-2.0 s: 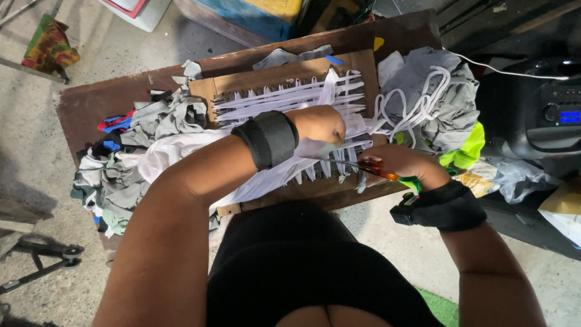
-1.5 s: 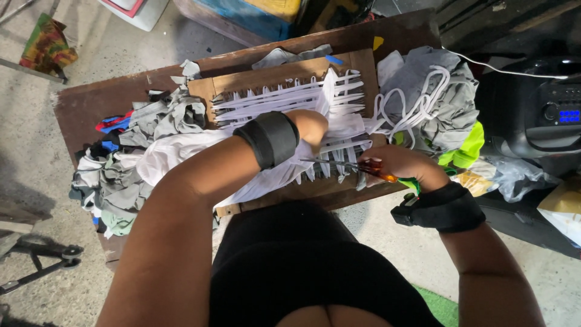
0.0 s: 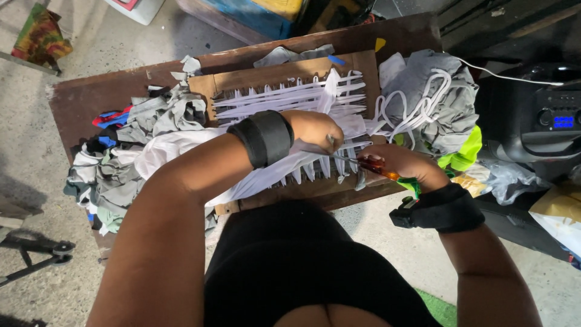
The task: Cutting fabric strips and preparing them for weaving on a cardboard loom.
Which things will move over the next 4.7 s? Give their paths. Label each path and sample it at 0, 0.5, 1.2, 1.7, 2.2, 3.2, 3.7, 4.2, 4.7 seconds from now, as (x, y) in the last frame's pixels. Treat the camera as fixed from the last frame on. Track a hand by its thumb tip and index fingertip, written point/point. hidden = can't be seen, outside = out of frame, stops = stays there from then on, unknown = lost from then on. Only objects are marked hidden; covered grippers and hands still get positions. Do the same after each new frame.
orange-handled scissors: (357, 162) (358, 160) (350, 157) (345, 155) (344, 156) (340, 152) (337, 150) (335, 147) (331, 150)
left hand: (331, 155)/(334, 151) (333, 152)/(337, 150) (337, 151)/(345, 148) (324, 131)/(327, 123) (299, 133)/(302, 128) (320, 138)/(313, 134) (325, 139)/(321, 133) (328, 140)/(326, 131) (331, 143)/(330, 138)
right hand: (367, 177)/(357, 158) (368, 181)/(360, 156) (358, 179)/(352, 155) (353, 177)/(353, 159) (354, 177)/(354, 159) (353, 171)/(346, 147) (349, 170)/(341, 144) (349, 168)/(341, 144) (343, 170)/(340, 150)

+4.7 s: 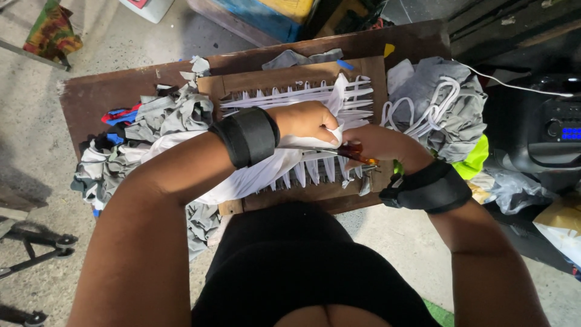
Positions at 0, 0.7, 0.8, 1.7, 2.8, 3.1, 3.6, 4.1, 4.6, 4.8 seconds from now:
orange-handled scissors: (334, 151) (332, 152) (332, 152) (328, 149) (320, 147) (316, 145) (311, 147) (321, 138) (311, 125) (316, 124)
large white fabric piece: (244, 170) (243, 166) (243, 166) (240, 165) (238, 165) (238, 165) (241, 165) (218, 143) (209, 157) (211, 157)
left hand: (335, 145)/(334, 139) (290, 135)/(279, 136) (286, 140)/(280, 134) (290, 137)/(288, 127) (293, 138)/(290, 134) (295, 137)/(290, 132) (296, 132)/(295, 122) (287, 147)/(288, 136) (288, 158)/(283, 137) (298, 161)/(296, 140)
right hand: (347, 172)/(343, 152) (346, 172)/(345, 152) (346, 172)/(344, 152) (343, 168)/(334, 147) (335, 166)/(326, 145) (331, 166)/(323, 145) (325, 169)/(321, 149) (327, 159)/(325, 142) (327, 142)/(323, 128) (332, 141)/(326, 127)

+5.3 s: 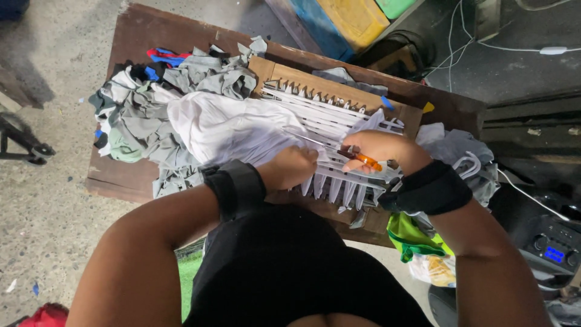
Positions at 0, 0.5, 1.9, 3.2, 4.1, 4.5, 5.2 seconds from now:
orange-handled scissors: (340, 152) (344, 154) (332, 177) (329, 175) (323, 171) (324, 170) (318, 163)
large white fabric piece: (236, 127) (241, 132) (259, 163) (265, 161) (266, 160) (263, 158) (261, 157)
left hand: (306, 168)/(308, 161) (308, 175)/(310, 166) (299, 154)/(301, 143) (320, 154)/(320, 148) (317, 143)/(314, 136) (295, 137)/(281, 132) (297, 138)/(300, 129)
right hand: (346, 171)/(348, 161) (344, 173)/(347, 162) (337, 201)/(338, 178) (330, 196)/(333, 176) (325, 191)/(331, 172) (335, 187)/(333, 170) (322, 187)/(322, 167)

